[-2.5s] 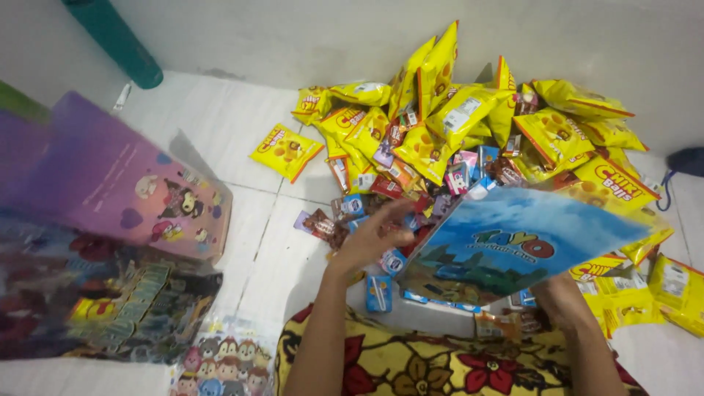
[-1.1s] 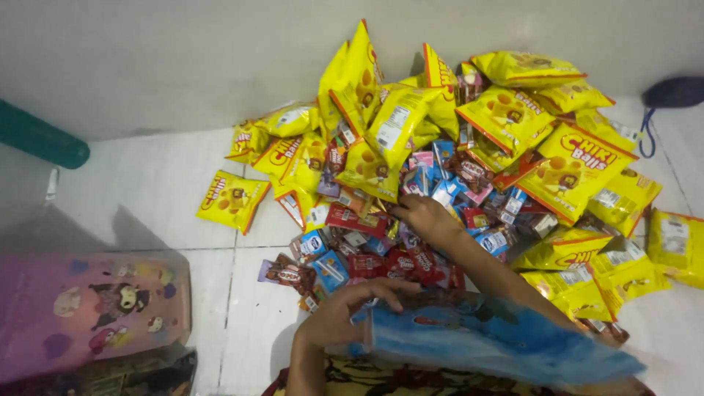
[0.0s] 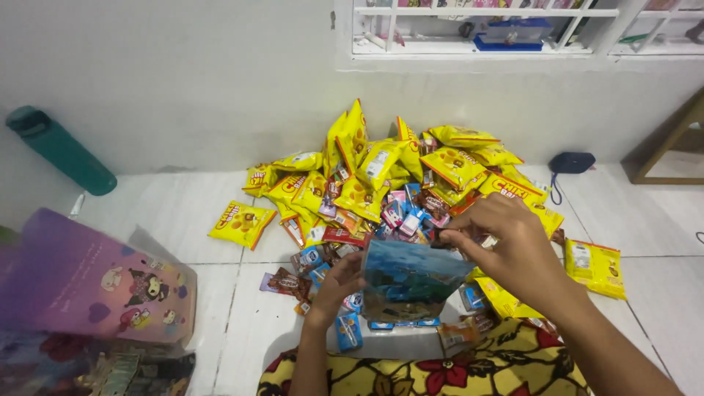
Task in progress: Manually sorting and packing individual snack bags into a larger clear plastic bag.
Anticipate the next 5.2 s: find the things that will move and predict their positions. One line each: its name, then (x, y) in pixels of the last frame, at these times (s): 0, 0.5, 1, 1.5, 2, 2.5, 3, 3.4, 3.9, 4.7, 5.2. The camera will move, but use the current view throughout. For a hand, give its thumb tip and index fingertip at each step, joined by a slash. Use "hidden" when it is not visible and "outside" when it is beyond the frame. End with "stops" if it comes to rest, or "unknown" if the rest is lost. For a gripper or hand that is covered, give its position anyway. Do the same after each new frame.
blue Tayo gift bag: (407, 280) (410, 283) (398, 275) (393, 277) (418, 272) (441, 284) (432, 282) (431, 283) (429, 283) (421, 259) (351, 240)
yellow Chiki Balls snack bag: (504, 297) (504, 297) (504, 297) (504, 297) (515, 295) (603, 212) (518, 176) (468, 218) (443, 248) hidden hidden
left hand: (367, 280)/(370, 258) (366, 279)/(368, 255) (357, 283)/(353, 264) (343, 283)/(337, 262) (351, 264)/(332, 240) (418, 244)/(405, 238) (396, 238)/(404, 216) (392, 242)/(385, 215) (393, 244)/(400, 209) (404, 261)/(385, 231) (339, 224)/(311, 249)
right hand: (441, 241)/(443, 236) (479, 225)/(480, 221) (494, 315)/(488, 316) (504, 275)/(531, 273) (519, 305)/(532, 291) (595, 224)/(601, 213) (521, 199)/(545, 140) (498, 224)/(493, 169) (472, 231)/(456, 214) (469, 277)/(473, 258) (444, 298)/(441, 283)

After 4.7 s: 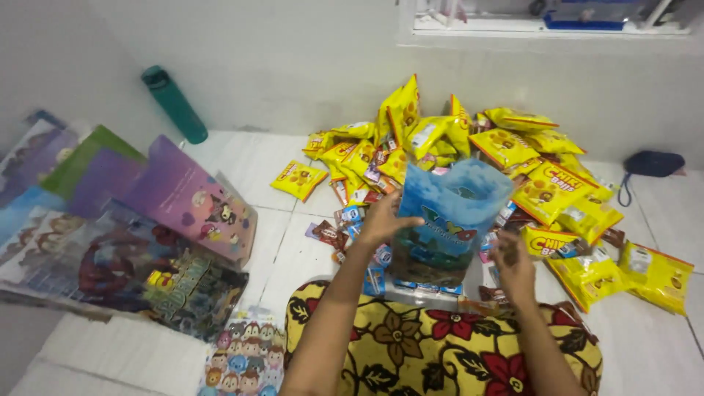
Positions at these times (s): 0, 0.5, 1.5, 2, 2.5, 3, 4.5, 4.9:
blue Tayo gift bag: (445, 225) (378, 191) (190, 221) (208, 206) (203, 197) (178, 219) (185, 211) (188, 210)
left hand: (426, 221)/(415, 195) (369, 173)/(343, 192) (199, 249)/(172, 254) (238, 244)/(230, 248) (257, 249)/(249, 238) (236, 252)/(232, 220) (231, 260)/(223, 229) (227, 238)/(210, 215)
right hand: (492, 251)/(499, 234) (467, 271)/(467, 258) (405, 289)/(401, 276) (406, 292)/(401, 277) (411, 294)/(407, 282) (411, 292)/(407, 286) stops

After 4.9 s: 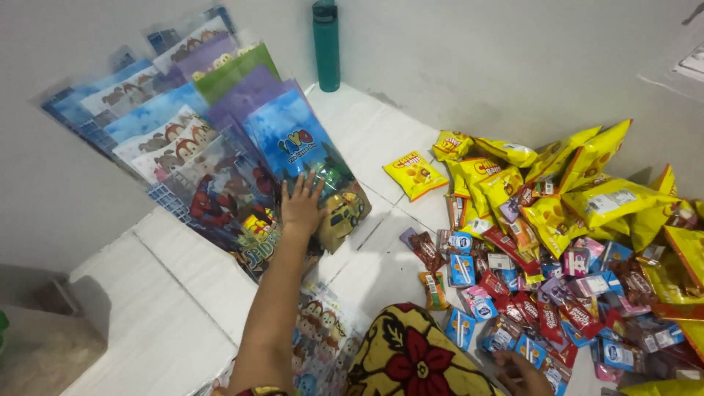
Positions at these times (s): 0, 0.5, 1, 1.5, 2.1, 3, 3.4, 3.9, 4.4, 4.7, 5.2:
clear Disney Tsum Tsum gift bag: (317, 339) (317, 339) (317, 339) (317, 339) (317, 339) (317, 339) (317, 339) (303, 376) (305, 381) (311, 367) (500, 284)
left hand: (330, 209)/(323, 178) (354, 227)/(351, 193) (358, 241)/(354, 210) (268, 331)/(260, 310) (251, 335)/(246, 323) (271, 322)/(257, 303) (274, 303)/(278, 297) (294, 289)/(278, 300) (285, 312)/(296, 313) (299, 284)/(303, 289) (516, 249)/(508, 249)
right hand: (497, 368)/(494, 356) (493, 368)/(490, 359) (492, 367)/(490, 355) (496, 368)/(491, 357) (498, 375)/(490, 362) (498, 376)/(491, 367) (501, 376)/(493, 366) (504, 376)/(496, 363) (503, 379)/(495, 362) (499, 374)/(493, 364) (535, 355)/(535, 341)

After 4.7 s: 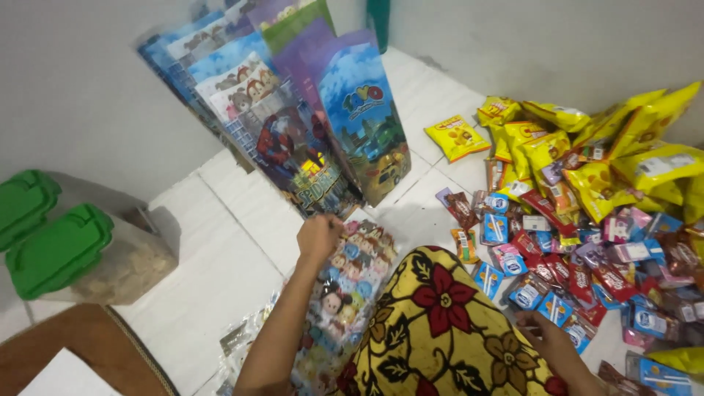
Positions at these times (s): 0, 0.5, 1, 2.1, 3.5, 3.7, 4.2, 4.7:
clear Disney Tsum Tsum gift bag: (347, 291) (571, 229) (665, 324) (620, 221) (600, 239) (607, 238) (620, 240) (602, 240)
left hand: (339, 224)/(343, 229) (550, 190)/(541, 191) (596, 322)/(598, 314) (538, 255)/(537, 260) (532, 295)/(535, 284) (529, 292)/(534, 281) (535, 286)/(538, 276) (500, 273)/(511, 280)
right hand: (521, 328)/(515, 319) (558, 305)/(560, 296) (644, 316)/(627, 282) (589, 330)/(609, 302) (560, 319)/(570, 318) (559, 316)/(573, 303) (561, 308)/(560, 297) (565, 309)/(563, 309)

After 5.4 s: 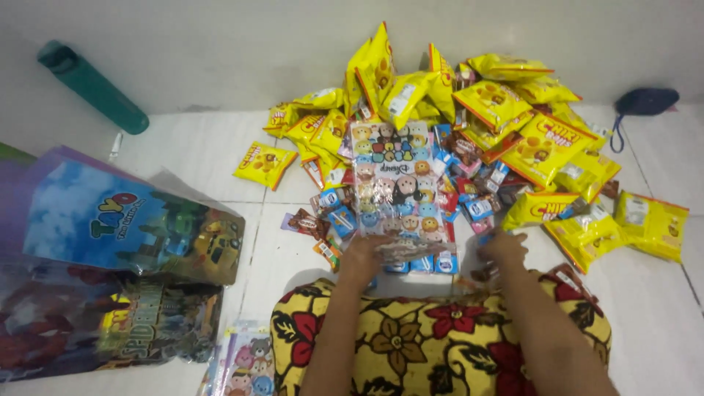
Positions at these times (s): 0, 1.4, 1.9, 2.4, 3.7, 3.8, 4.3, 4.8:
clear Disney Tsum Tsum gift bag: (396, 185) (391, 178) (411, 187) (412, 188) (410, 192) stops
small blue milk carton: (487, 242) (420, 244) (431, 242) (440, 244) stops
small orange snack packet: (328, 253) (328, 253) (328, 253) (328, 253) (306, 233) (327, 212) (411, 244) (408, 256)
left hand: (383, 250)/(390, 238) (390, 255)/(396, 226) (390, 256)/(395, 228) (380, 243)/(389, 219) (323, 224)/(314, 230) (334, 212)/(320, 214) (404, 242)/(409, 242) (320, 216)/(324, 213)
right hand: (477, 249)/(492, 235) (420, 252)/(415, 236) (438, 249)/(429, 234) (439, 246)/(432, 231) (467, 235)/(464, 224) (467, 234)/(464, 225) (465, 236)/(461, 226) (464, 234)/(456, 224)

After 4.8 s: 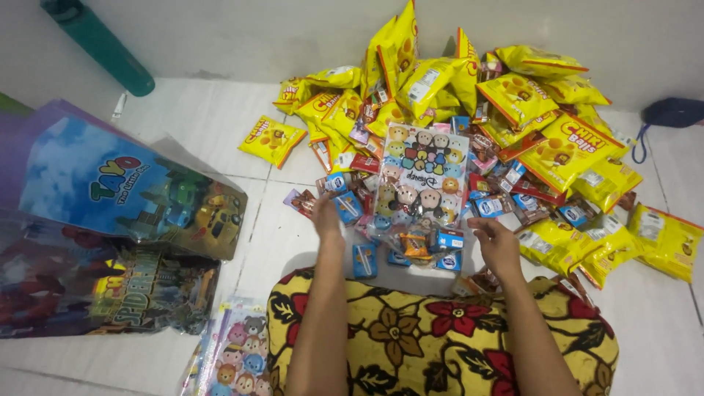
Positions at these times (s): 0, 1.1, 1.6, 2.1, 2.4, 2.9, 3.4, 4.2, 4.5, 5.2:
long red snack packet: (364, 164) (371, 178) (418, 228) (417, 227) (409, 220) (413, 257) (413, 257) hidden hidden hidden
orange and gold wafer packet: hidden hidden hidden (524, 149) (524, 149) (524, 149) (524, 149) (518, 141) (514, 141) (417, 244)
left hand: (330, 200)/(334, 197) (366, 181)/(351, 170) (421, 236)/(422, 221) (419, 229)/(415, 216) (415, 220)/(417, 211) (397, 240)/(396, 238) (409, 238)/(397, 221) (389, 203)/(380, 214) (384, 215)/(382, 219) (380, 222)/(376, 229)
right hand: (477, 232)/(470, 221) (479, 237)/(471, 226) (479, 244)/(468, 234) (481, 244)/(468, 234) (481, 243)/(468, 234) (479, 241)/(468, 232) (484, 227)/(475, 217) (515, 142)/(516, 136) (507, 152)/(532, 151) (422, 250)/(417, 236)

